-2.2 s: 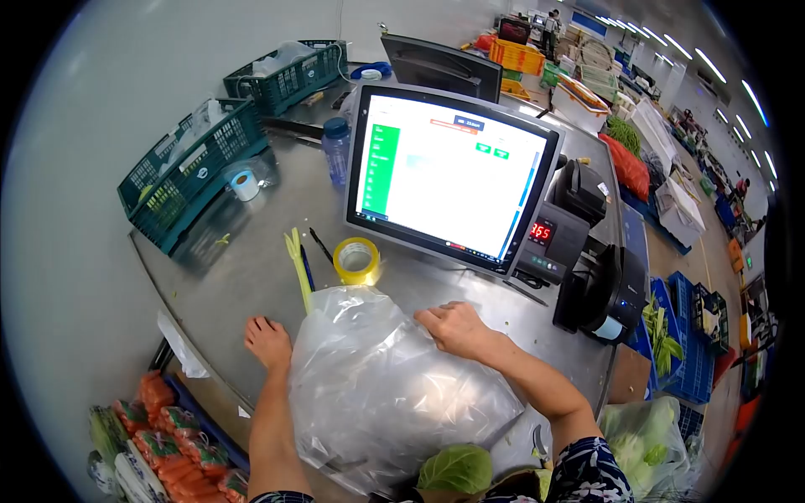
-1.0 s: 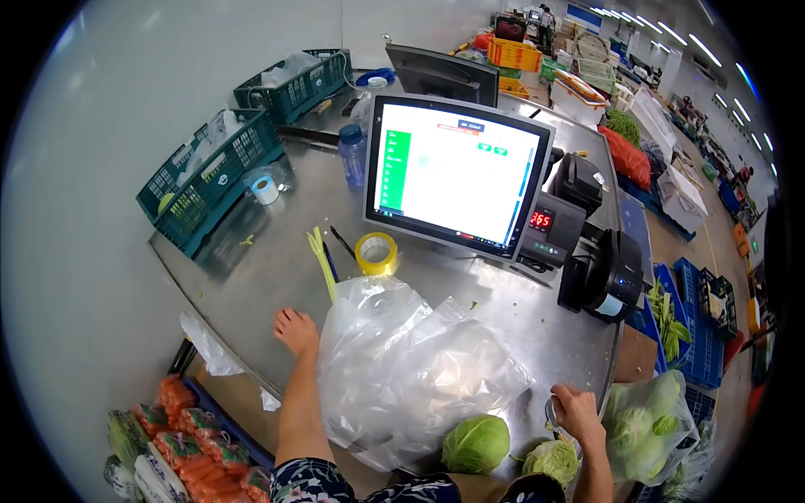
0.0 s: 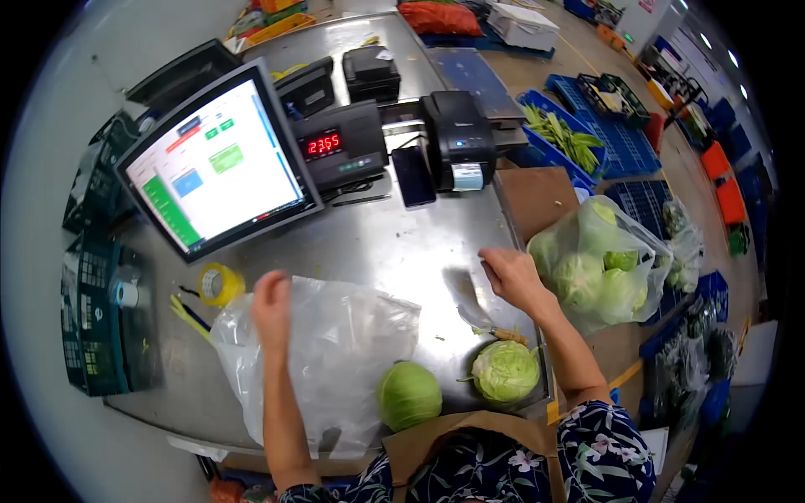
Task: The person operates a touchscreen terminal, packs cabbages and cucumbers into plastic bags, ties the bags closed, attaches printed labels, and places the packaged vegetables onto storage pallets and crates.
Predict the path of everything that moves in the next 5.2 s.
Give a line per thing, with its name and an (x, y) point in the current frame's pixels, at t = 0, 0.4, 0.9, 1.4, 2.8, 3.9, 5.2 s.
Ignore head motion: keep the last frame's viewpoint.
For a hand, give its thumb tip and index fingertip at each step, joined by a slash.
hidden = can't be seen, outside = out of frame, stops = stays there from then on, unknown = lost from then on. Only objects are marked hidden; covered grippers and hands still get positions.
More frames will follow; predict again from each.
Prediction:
clear plastic bag of cabbages: (596, 267) (596, 267) (596, 267) (596, 267) (621, 267) (603, 268) (604, 271)
left hand: (283, 283)/(281, 275) (461, 197)/(443, 184) (466, 187)/(460, 179) (460, 183)/(457, 171) (664, 288)/(664, 304) (618, 303)/(627, 295) (673, 286)/(668, 282)
right hand: (487, 264)/(486, 258) (509, 186)/(509, 177) (479, 172)/(477, 162) (462, 177)/(467, 174) (623, 161)/(621, 160) (660, 259)/(672, 240) (686, 273)/(661, 275)

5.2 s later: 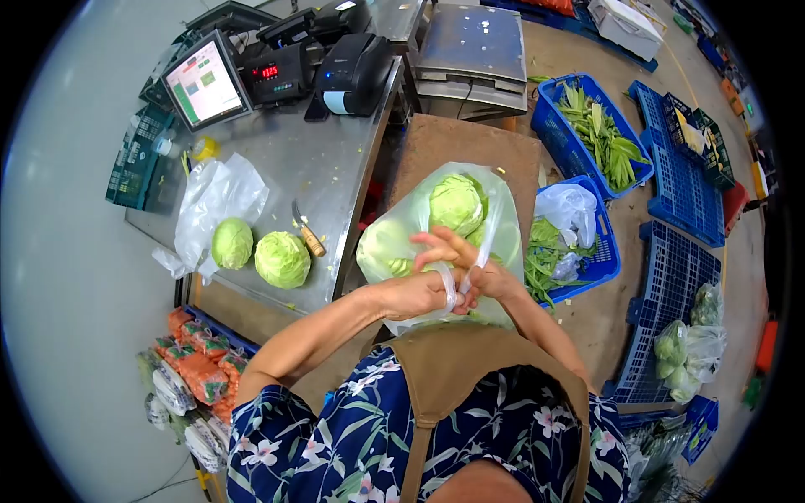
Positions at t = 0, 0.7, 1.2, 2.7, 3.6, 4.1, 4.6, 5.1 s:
clear plastic bag of cabbages: (443, 241) (446, 246) (447, 245) (451, 240) (462, 239) (463, 243) (467, 247) (451, 244)
left hand: (467, 299)/(479, 294) (437, 255)/(441, 248) (455, 249)/(471, 241) (438, 242)/(449, 247) (446, 266)/(450, 264) (446, 243)/(450, 237) (441, 248)/(450, 243) (436, 233)/(443, 228)
right hand: (455, 274)/(420, 252) (448, 309)/(465, 309) (463, 299)/(465, 278) (463, 268)/(449, 250) (456, 257)/(456, 253) (449, 279)/(453, 275) (449, 289)/(454, 282) (457, 286)/(456, 270)

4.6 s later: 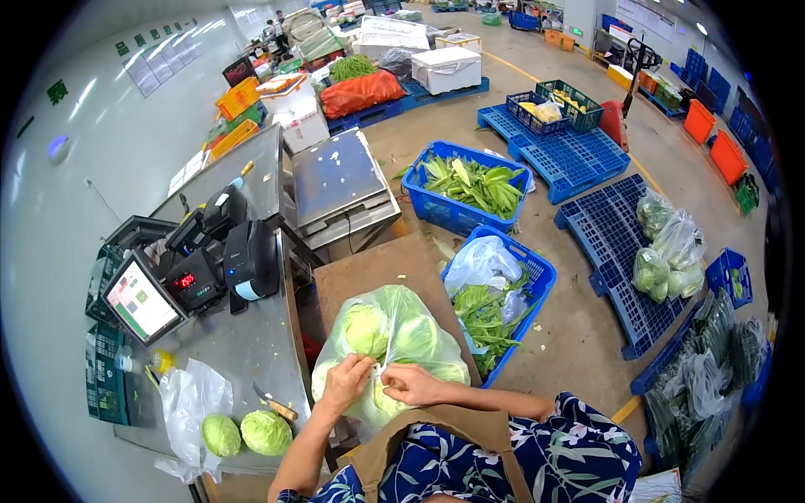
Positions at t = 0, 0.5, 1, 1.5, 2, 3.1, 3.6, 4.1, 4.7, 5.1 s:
clear plastic bag of cabbages: (389, 355) (376, 359) (376, 366) (378, 370) (402, 380) (635, 344) (657, 266) (652, 189) (636, 219) (641, 212)
left hand: (365, 367)/(369, 360) (356, 359)/(358, 353) (360, 363)/(362, 357) (307, 411)/(306, 409) unknown
right hand: (387, 392)/(387, 385) (393, 387)/(382, 376) (378, 383)/(366, 366) (361, 387)/(379, 377) (402, 434)/(418, 429) (641, 373)/(643, 378) (666, 265)/(668, 273) (670, 177)/(674, 183) (649, 210)/(652, 213) (632, 204)/(629, 204)

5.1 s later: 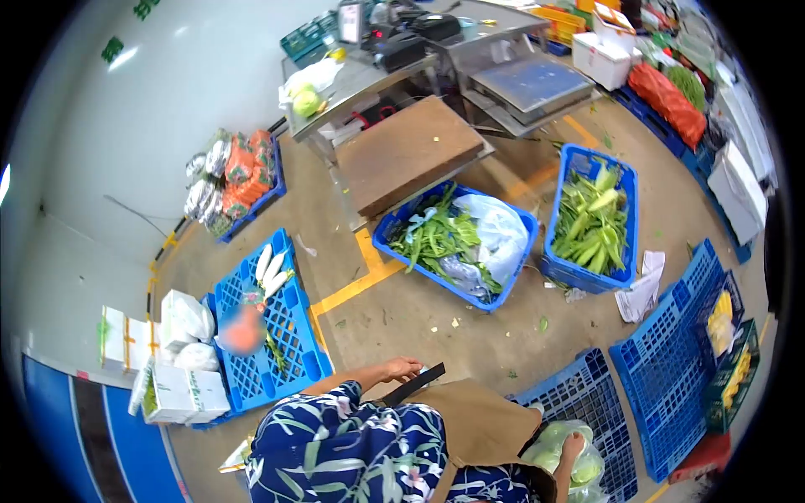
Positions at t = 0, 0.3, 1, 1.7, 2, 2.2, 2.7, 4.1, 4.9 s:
smooth green cabbage: (303, 96) (303, 96) (303, 96) (303, 92) (311, 96) (310, 98) (339, 88) (355, 125) (345, 113)
pale crinkled cabbage: (307, 106) (307, 106) (307, 106) (307, 103) (309, 101) (306, 93) (325, 111) (334, 134) (336, 129)
left hand: (422, 366)/(423, 367) (332, 330)/(338, 332) (274, 299)/(279, 305) (281, 99)/(279, 86) (291, 90)/(299, 82) (289, 88)/(298, 88) (313, 71)/(329, 78) (343, 126)/(357, 113) (304, 67)/(303, 68)
right hand: (571, 436)/(574, 434) (469, 354)/(468, 352) (292, 144)/(308, 129) (292, 105)/(308, 90) (294, 95)/(312, 88) (292, 85)/(310, 83) (306, 106)/(326, 106) (337, 126)/(340, 119) (317, 40)/(318, 33)

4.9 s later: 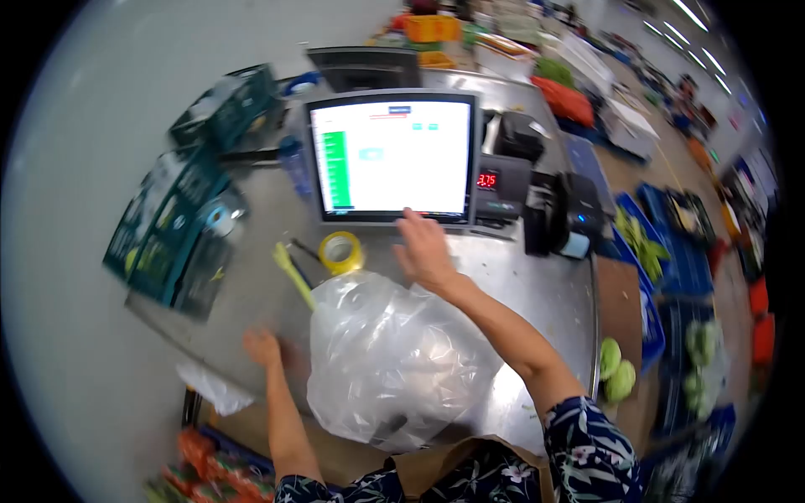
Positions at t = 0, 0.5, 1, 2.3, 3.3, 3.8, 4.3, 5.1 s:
left hand: (262, 327)/(251, 328) (262, 325)/(250, 328) (262, 324)/(249, 326) (262, 323)/(248, 326) (262, 323)/(249, 325) (262, 323)/(249, 325) (263, 324)/(249, 326) (271, 329)/(271, 330)
right hand: (401, 249)/(402, 223) (371, 213)/(370, 191) (374, 185)/(371, 165) (371, 265)/(366, 253) (362, 321)/(363, 318) (416, 349)/(415, 337) (557, 409)/(570, 398) (479, 440)/(475, 441)

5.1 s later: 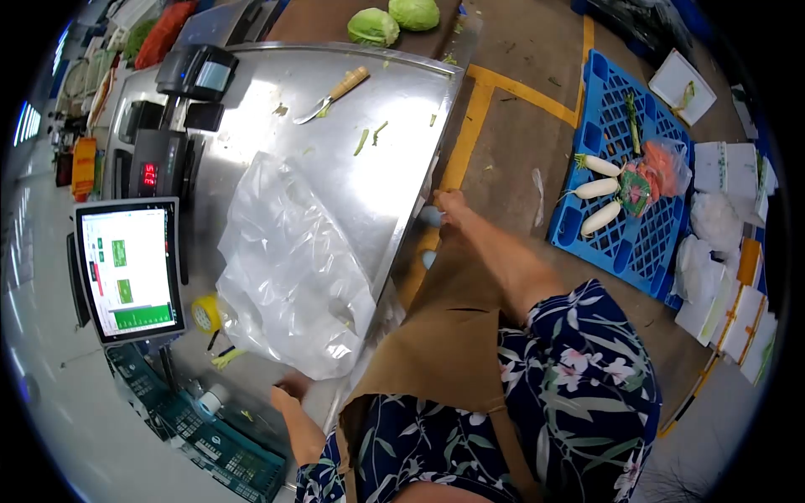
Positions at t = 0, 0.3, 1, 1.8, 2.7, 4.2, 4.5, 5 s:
small clear plastic bag: hidden (419, 199) (426, 198) (471, 225) (574, 93) (239, 119) (293, 95) (236, 8)
left hand: (276, 385)/(280, 383) (282, 385)/(280, 384) (290, 398)/(284, 393) (428, 253)/(431, 242) (553, 83)/(548, 88) (273, 161)/(256, 166) (289, 137)/(292, 137) (210, 26)/(216, 26)
right hand: (436, 192)/(438, 195) (418, 201)/(419, 207) (430, 187)/(423, 194) (494, 225)/(512, 228) (626, 95)/(631, 86) (249, 66)/(233, 66) (304, 38)/(291, 34) (353, 37)/(347, 12)

